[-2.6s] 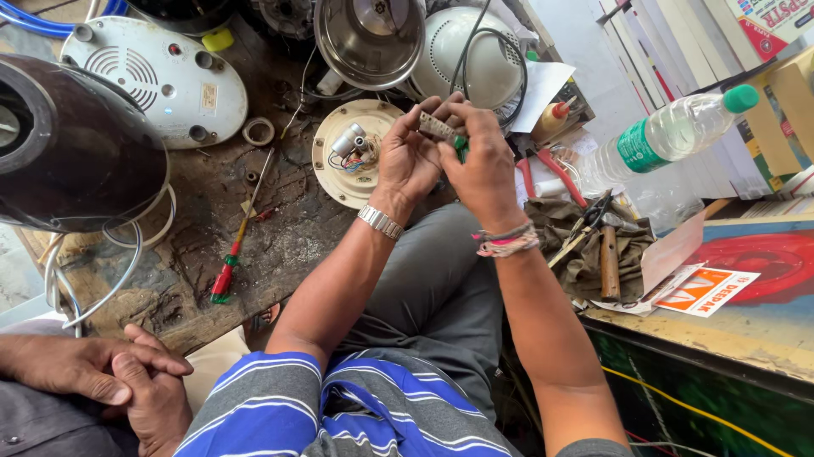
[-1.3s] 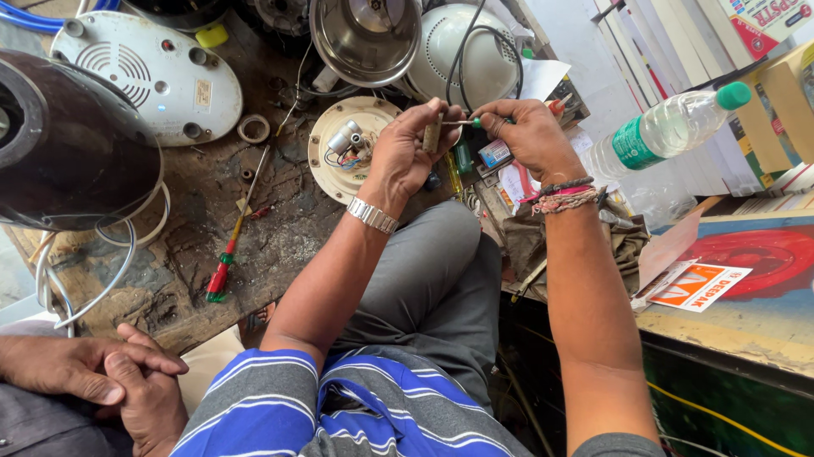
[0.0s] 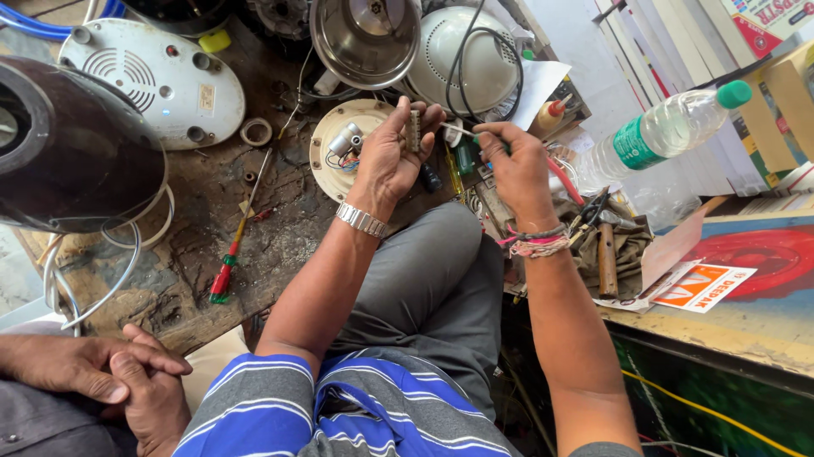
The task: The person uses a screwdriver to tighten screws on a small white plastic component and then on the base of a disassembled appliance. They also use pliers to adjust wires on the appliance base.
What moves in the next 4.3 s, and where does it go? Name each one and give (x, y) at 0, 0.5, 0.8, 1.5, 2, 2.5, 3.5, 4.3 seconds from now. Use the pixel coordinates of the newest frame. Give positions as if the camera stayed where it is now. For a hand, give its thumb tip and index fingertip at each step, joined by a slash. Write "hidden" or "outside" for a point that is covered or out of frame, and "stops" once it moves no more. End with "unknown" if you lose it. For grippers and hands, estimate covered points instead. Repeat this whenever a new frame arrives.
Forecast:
green-handled screwdriver: (481, 137) (480, 168) (489, 207) (543, 245) (526, 179) outside outside hidden
beige ribbed terminal strip: (413, 131) (380, 89) hidden hidden hidden hidden hidden hidden
left hand: (400, 99)/(421, 106) (384, 103)/(383, 76) unknown
right hand: (478, 134)/(476, 128) (488, 169)/(485, 160) (498, 210)/(495, 196) (543, 249)/(551, 239) (519, 177)/(531, 167) outside outside outside

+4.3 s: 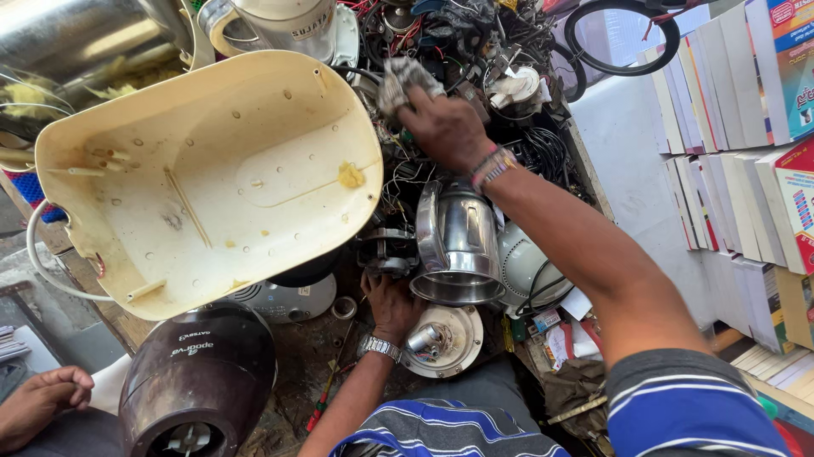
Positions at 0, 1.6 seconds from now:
crumpled paper wad: (407, 83) (393, 94)
right hand: (406, 116)/(409, 114) (400, 89)/(427, 22)

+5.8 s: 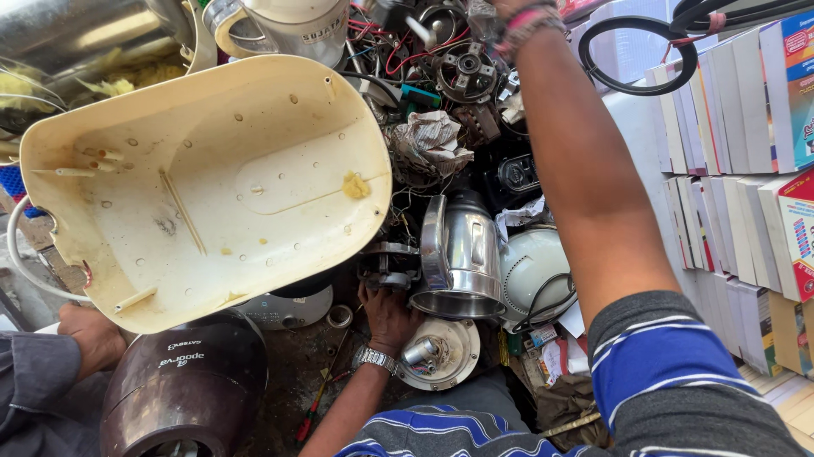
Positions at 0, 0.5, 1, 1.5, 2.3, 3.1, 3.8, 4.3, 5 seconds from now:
green-handled screwdriver: hidden hidden outside (528, 350) outside outside outside (531, 442) (521, 445)
small white plastic switch component: hidden hidden outside (484, 326) outside (494, 421) (486, 382) (486, 367) (485, 367)
left hand: (423, 299)/(409, 282) (424, 297)/(409, 277) (424, 297)/(409, 277) (423, 301)/(411, 276) outside/(460, 455) (504, 419)/(506, 419) (497, 383)/(502, 378) (496, 371)/(495, 364) (494, 370)/(494, 364)

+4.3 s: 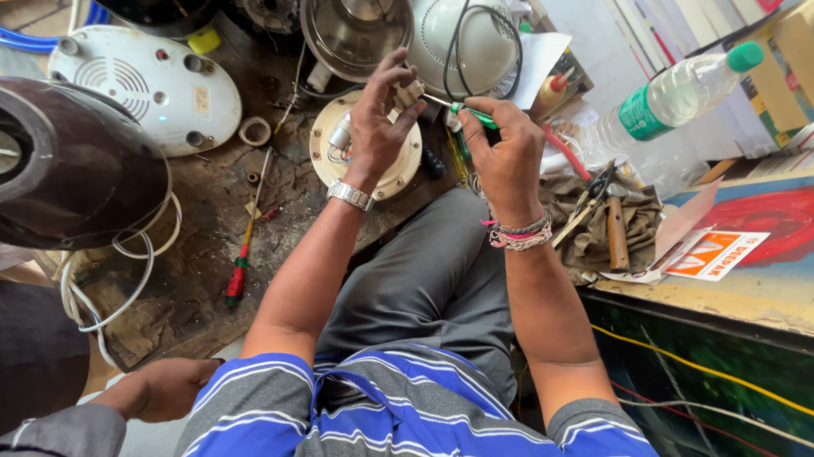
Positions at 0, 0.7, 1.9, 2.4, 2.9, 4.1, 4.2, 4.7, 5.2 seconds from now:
green-handled screwdriver: (460, 110) (451, 122) (429, 106) hidden hidden (427, 121) (424, 115) hidden hidden
small white plastic switch component: (407, 93) (407, 95) (410, 95) (409, 102) stops
left hand: (423, 104)/(411, 72) (423, 107)/(412, 74) (424, 110)/(409, 80) (425, 110)/(414, 82) (423, 110)/(413, 79) (423, 109)/(415, 91) (423, 113)/(416, 93) (423, 116)/(419, 96) (423, 107)/(416, 88)
right hand: (463, 111)/(472, 102) (453, 123)/(460, 113) (429, 99)/(433, 102) (428, 109)/(424, 99) (424, 97)/(428, 86) (426, 124)/(438, 128) (428, 121)/(436, 123) (426, 121)/(432, 117) (424, 109)/(431, 78)

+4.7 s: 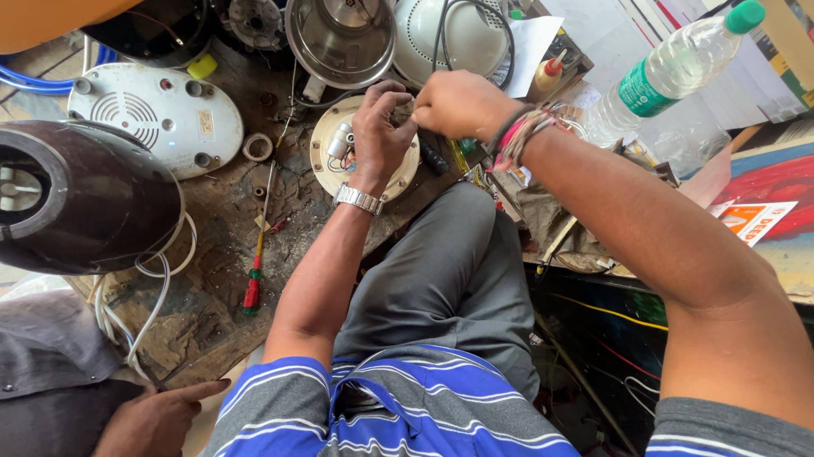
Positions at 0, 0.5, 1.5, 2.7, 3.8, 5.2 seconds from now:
green-handled screwdriver: hidden hidden hidden hidden (452, 98) (516, 52)
small white plastic switch component: (402, 112) (398, 108) (397, 106) (396, 101) (408, 105) (481, 51)
left hand: (414, 116)/(408, 97) (413, 107)/(404, 89) (415, 107)/(402, 89) (413, 108)/(402, 90) (428, 115)/(397, 55) (338, 149)/(391, 132)
right hand: (416, 120)/(423, 116) (412, 109)/(415, 77) (408, 100)/(404, 59) (413, 84)/(413, 63) (429, 98)/(428, 94) (490, 56)/(502, 43)

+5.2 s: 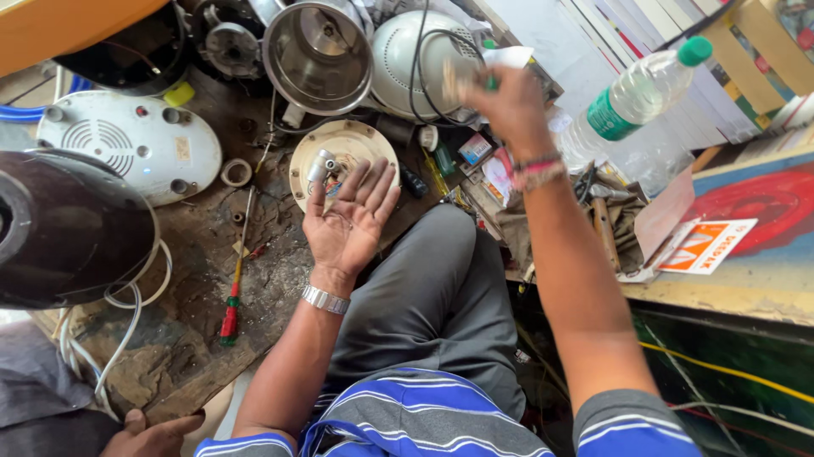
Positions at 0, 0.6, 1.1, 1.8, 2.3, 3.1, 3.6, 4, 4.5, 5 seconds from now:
green-handled screwdriver: (488, 81) (403, 183) (392, 185) (377, 192) (366, 193) (360, 181) (367, 175) (380, 173) (383, 183) (382, 184)
left hand: (316, 175)/(369, 158) (301, 140)/(376, 109) (305, 133)/(377, 99) (326, 196)/(302, 167) (330, 198)/(304, 158) (335, 177)/(312, 150) (343, 159)/(322, 142) (341, 150)/(316, 145) stops
right hand: (463, 85)/(475, 73) (383, 177)/(381, 161) (379, 184)/(372, 168) (362, 190)/(365, 182) (359, 194)/(355, 183) (351, 185)/(358, 176) (352, 181)/(368, 166) (377, 184)/(376, 162) (379, 186)/(383, 174) (376, 187)/(381, 175)

